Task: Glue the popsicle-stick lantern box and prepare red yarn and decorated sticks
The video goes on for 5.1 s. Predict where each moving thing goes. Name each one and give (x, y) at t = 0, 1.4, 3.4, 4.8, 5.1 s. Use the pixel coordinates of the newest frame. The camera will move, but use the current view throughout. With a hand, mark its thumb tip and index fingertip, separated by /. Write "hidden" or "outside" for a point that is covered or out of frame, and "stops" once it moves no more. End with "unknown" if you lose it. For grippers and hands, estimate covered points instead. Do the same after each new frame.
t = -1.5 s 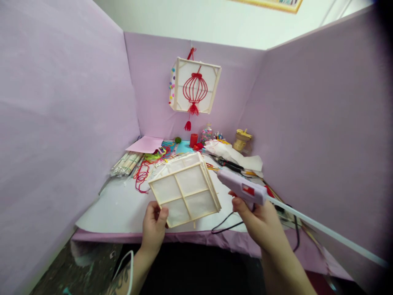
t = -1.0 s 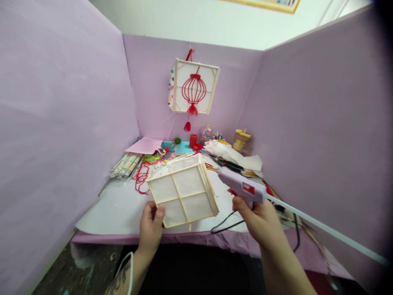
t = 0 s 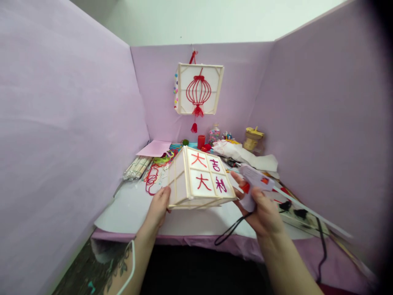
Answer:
stick-frame paper lantern box with Chinese characters: (198, 179) (198, 181) (199, 174) (195, 155) (193, 161)
lilac hot glue gun: (255, 182) (255, 171) (244, 157) (224, 177) (225, 177)
left hand: (170, 186)/(172, 195) (195, 188)/(202, 177) unknown
right hand: (254, 183)/(241, 183) (249, 175)/(242, 177) (237, 157)/(234, 162) (224, 178)/(226, 179) (228, 178)/(231, 177)

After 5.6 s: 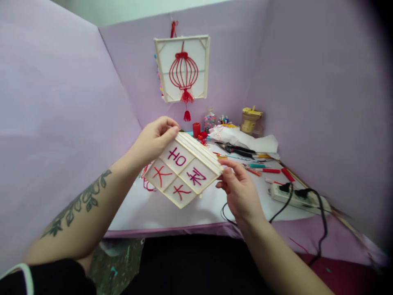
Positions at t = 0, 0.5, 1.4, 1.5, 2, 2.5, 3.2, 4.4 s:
stick-frame paper lantern box with Chinese characters: (182, 169) (192, 197) (188, 195) (187, 193) (185, 190) (185, 190) (186, 192) (186, 194)
left hand: (179, 131)/(179, 132) (165, 177)/(167, 171) (174, 191)/(166, 174) (173, 192)/(164, 175) (170, 194)/(162, 176) (170, 194)/(162, 176) (173, 195)/(169, 178) (170, 190)/(167, 169)
right hand: (221, 167)/(219, 163) (218, 171)/(218, 169) (212, 181)/(213, 176) (211, 182)/(211, 177) (208, 182)/(209, 175) (208, 182)/(208, 175) (208, 184)/(207, 177) (211, 180)/(211, 175)

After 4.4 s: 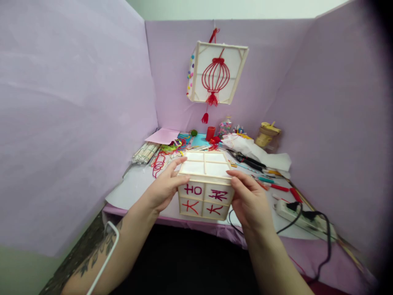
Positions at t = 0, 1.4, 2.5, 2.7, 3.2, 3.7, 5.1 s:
stick-frame paper lantern box with Chinese characters: (205, 185) (199, 184) (196, 183) (197, 183) (200, 188) stops
lilac hot glue gun: hidden hidden (243, 155) (244, 156) (229, 175) (230, 178) (231, 180)
left hand: (193, 177)/(188, 160) (188, 174)/(182, 165) (177, 166)/(175, 156) (179, 168)/(177, 157) (192, 177)/(188, 161) (197, 178)/(190, 163) (198, 179)/(190, 163)
right hand: (232, 177)/(232, 173) (232, 164)/(225, 158) (243, 158)/(240, 163) (241, 164)/(240, 165) (222, 195)/(221, 198) (223, 194)/(222, 197) (222, 194)/(224, 201)

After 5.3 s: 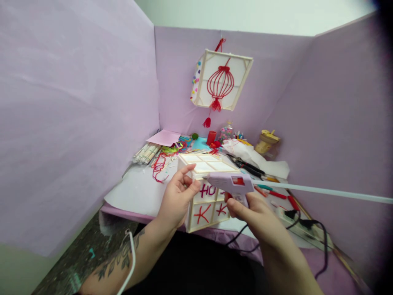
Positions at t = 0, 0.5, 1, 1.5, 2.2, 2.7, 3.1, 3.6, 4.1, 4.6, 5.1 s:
right hand: (225, 198)/(225, 206) (226, 198)/(230, 207) (226, 197)/(229, 207) (227, 197)/(230, 208) (228, 198)/(234, 211) (229, 198)/(233, 211) (229, 199)/(235, 212) (230, 198)/(235, 211) (231, 198)/(235, 211) (231, 198)/(237, 213) (231, 199)/(238, 215)

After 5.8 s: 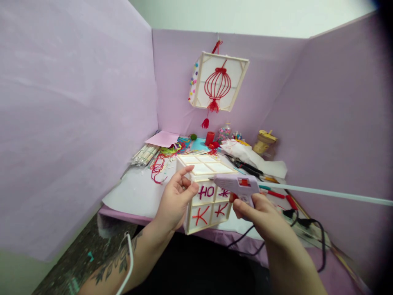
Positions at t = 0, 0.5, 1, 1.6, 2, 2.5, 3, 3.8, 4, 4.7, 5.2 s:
right hand: (232, 198)/(237, 212) (231, 198)/(236, 212) (230, 199)/(235, 213) (231, 199)/(237, 213) (232, 199)/(238, 212) (234, 200)/(240, 216) (234, 199)/(242, 215) (236, 199)/(243, 216) (237, 199)/(243, 216) (239, 198)/(244, 212) (239, 196)/(245, 209)

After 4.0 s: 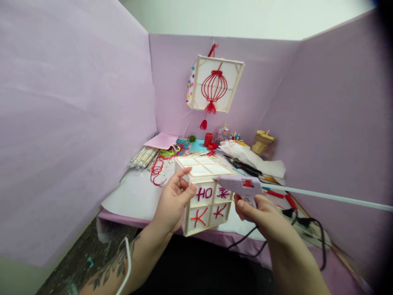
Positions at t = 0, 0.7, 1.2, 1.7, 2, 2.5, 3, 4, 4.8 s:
lilac hot glue gun: (243, 187) (245, 186) (244, 185) (245, 185) (245, 186) (244, 192) (273, 184) hidden hidden
left hand: (198, 186)/(189, 169) (198, 185)/(189, 169) (199, 184)/(189, 167) (198, 184)/(188, 167) (198, 184)/(188, 167) (201, 185)/(190, 169) (197, 181)/(187, 166) (185, 175)/(177, 162) (183, 185)/(182, 169)
right hand: (235, 200)/(242, 216) (237, 198)/(243, 213) (237, 197)/(243, 210) (239, 198)/(243, 209) (238, 198)/(240, 206) (244, 202)/(245, 203) (260, 191)/(262, 192) unknown

